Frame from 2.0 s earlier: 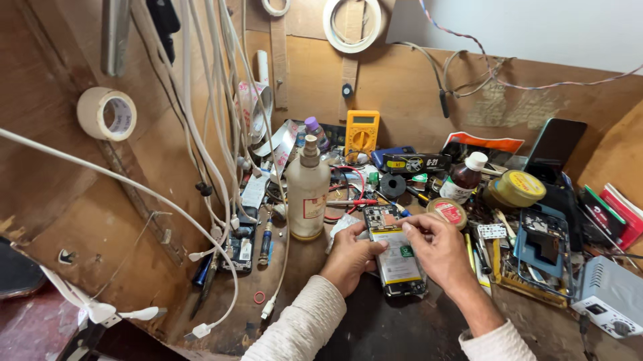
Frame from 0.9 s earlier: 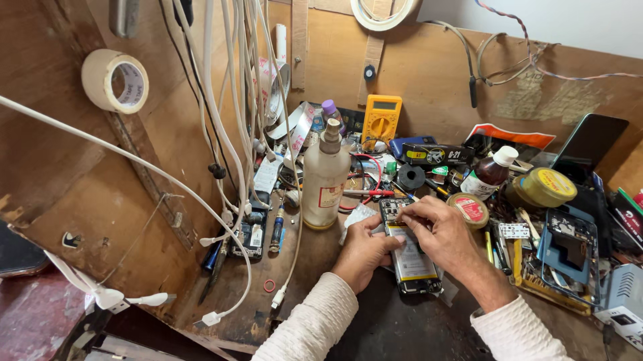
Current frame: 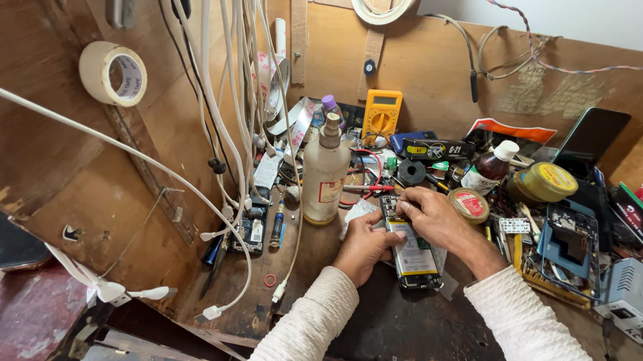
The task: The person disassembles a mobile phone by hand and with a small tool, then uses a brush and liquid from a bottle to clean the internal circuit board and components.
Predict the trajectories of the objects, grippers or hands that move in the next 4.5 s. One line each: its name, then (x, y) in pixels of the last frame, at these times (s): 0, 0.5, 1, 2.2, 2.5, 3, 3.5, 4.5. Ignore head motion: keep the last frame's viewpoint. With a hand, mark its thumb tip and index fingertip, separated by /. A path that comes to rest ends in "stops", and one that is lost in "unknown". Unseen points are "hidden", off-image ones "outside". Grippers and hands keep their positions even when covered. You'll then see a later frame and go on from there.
right hand: (403, 205)/(402, 203) (430, 210)/(425, 209) (427, 218)/(424, 213) (430, 212)/(429, 213) (425, 215)/(427, 211) (417, 217)/(418, 214) stops

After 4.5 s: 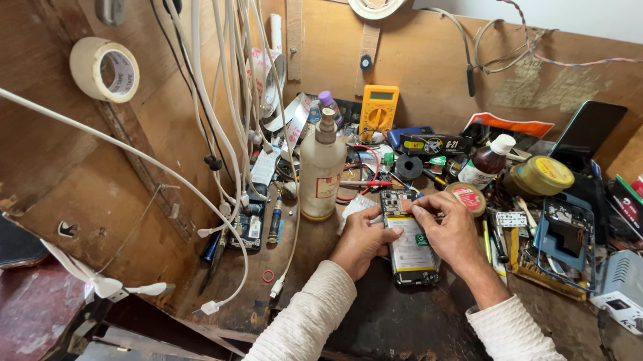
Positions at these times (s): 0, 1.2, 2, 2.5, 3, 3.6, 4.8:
right hand: (415, 210)/(416, 208) (417, 225)/(420, 204) (418, 239)/(417, 216) (420, 234)/(418, 217) (421, 241)/(415, 222) (415, 217)/(411, 206) (409, 208)/(407, 208)

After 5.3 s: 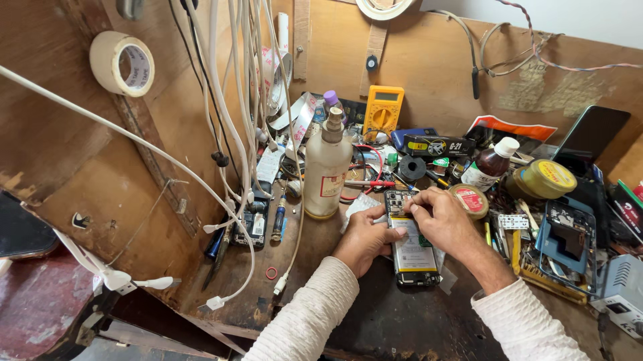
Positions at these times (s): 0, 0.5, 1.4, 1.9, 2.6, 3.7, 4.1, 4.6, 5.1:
opened smartphone with exposed battery: (412, 240) (411, 240) (410, 238) (390, 232) (393, 238) stops
left hand: (405, 231)/(404, 210) (404, 231)/(403, 209) (402, 230)/(403, 210) (396, 215)/(402, 203) (405, 257)/(408, 215) (395, 262)/(407, 207) (395, 263)/(405, 203) (393, 263)/(401, 203) (407, 217)/(414, 194)
right hand: (414, 207)/(411, 207) (419, 220)/(413, 202) (456, 233)/(462, 217) (465, 246)/(466, 234) (454, 268)/(453, 253) (425, 262)/(431, 238) (425, 262)/(430, 238) (436, 252)/(442, 235) (536, 217)/(540, 216)

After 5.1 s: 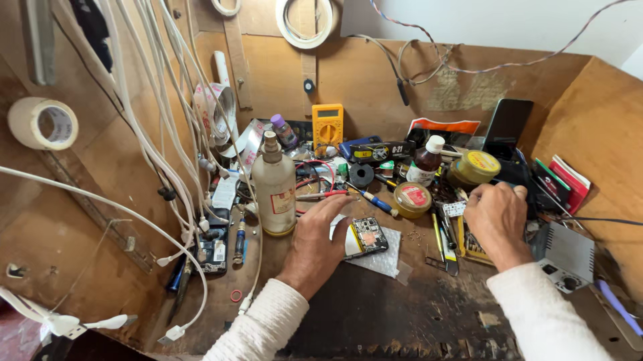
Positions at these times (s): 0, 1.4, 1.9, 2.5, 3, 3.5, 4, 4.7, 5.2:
translucent plastic bottle with red label: (274, 194) (274, 194) (274, 194) (279, 176) stops
brownish spray nozzle cap: (271, 146) (271, 146) (271, 146) (276, 137) (278, 140) (282, 148) (283, 132) (283, 134) hidden
green and white toothbrush: hidden (470, 183) (468, 170) (280, 126) (264, 127) (269, 141) (272, 116) (266, 118) (266, 119)
black phone midframe: hidden (513, 242) (509, 232) (503, 216) stops
left hand: (349, 218)/(351, 196) (496, 240)/(494, 248) (434, 219)/(431, 213) (301, 176)/(259, 150) (295, 175)/(266, 148) (302, 181)/(269, 146) (301, 175)/(274, 150) (301, 180)/(271, 151) (303, 180)/(265, 149)
right hand: (473, 200)/(476, 198) (468, 179)/(471, 174) (466, 156)/(465, 149) (258, 149)/(280, 130) (256, 151)/(272, 134) (267, 160)/(271, 140) (263, 148)/(276, 135) (260, 151)/(268, 131) (263, 146)/(281, 128)

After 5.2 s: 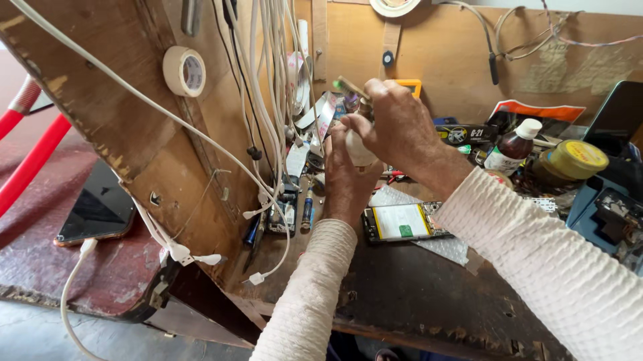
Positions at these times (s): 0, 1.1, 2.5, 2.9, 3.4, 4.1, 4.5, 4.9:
translucent plastic bottle with red label: (358, 155) (362, 155) (361, 157) (362, 157) (364, 156) (391, 153) (385, 151) (384, 142)
green and white toothbrush: (356, 90) (365, 91) (421, 132) (432, 148) (437, 136) (474, 130) (459, 154) (462, 161)
left hand: (382, 158)/(349, 122) (383, 156)/(356, 128) (385, 163)/(355, 124) (386, 165)/(356, 125) (388, 163)/(357, 122) (415, 177)/(397, 123) (412, 176)/(421, 125) (393, 165)/(430, 124)
right hand: (349, 118)/(369, 102) (340, 128)/(352, 79) (420, 144)/(414, 139) (436, 166)/(435, 162) (446, 157)/(445, 147) (504, 137)/(498, 119) (479, 163)/(470, 144) (483, 170)/(471, 156)

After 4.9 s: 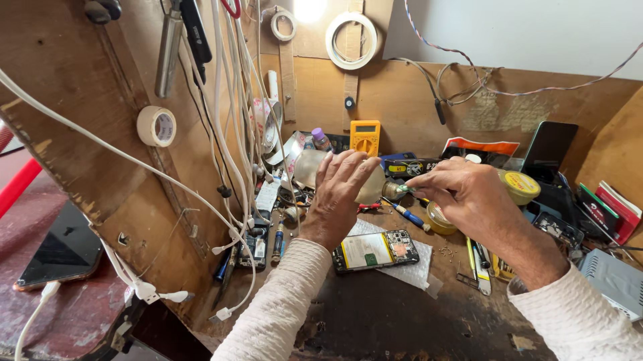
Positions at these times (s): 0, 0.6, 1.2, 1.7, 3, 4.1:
translucent plastic bottle with red label: (340, 174) (339, 169) (346, 178) (332, 176) (325, 183) (325, 184)
green and white toothbrush: (404, 189) (409, 191) (419, 171) (371, 145) (341, 141) (334, 142)
left hand: (350, 194)/(376, 158) (348, 193)/(381, 157) (371, 196)/(365, 147) (360, 198)/(332, 148) (348, 193)/(316, 154) (348, 194)/(317, 153)
right hand: (421, 196)/(411, 184) (420, 201)/(412, 190) (431, 175)/(430, 162) (384, 145)/(384, 137) (350, 134)/(352, 132) (327, 135)/(341, 121)

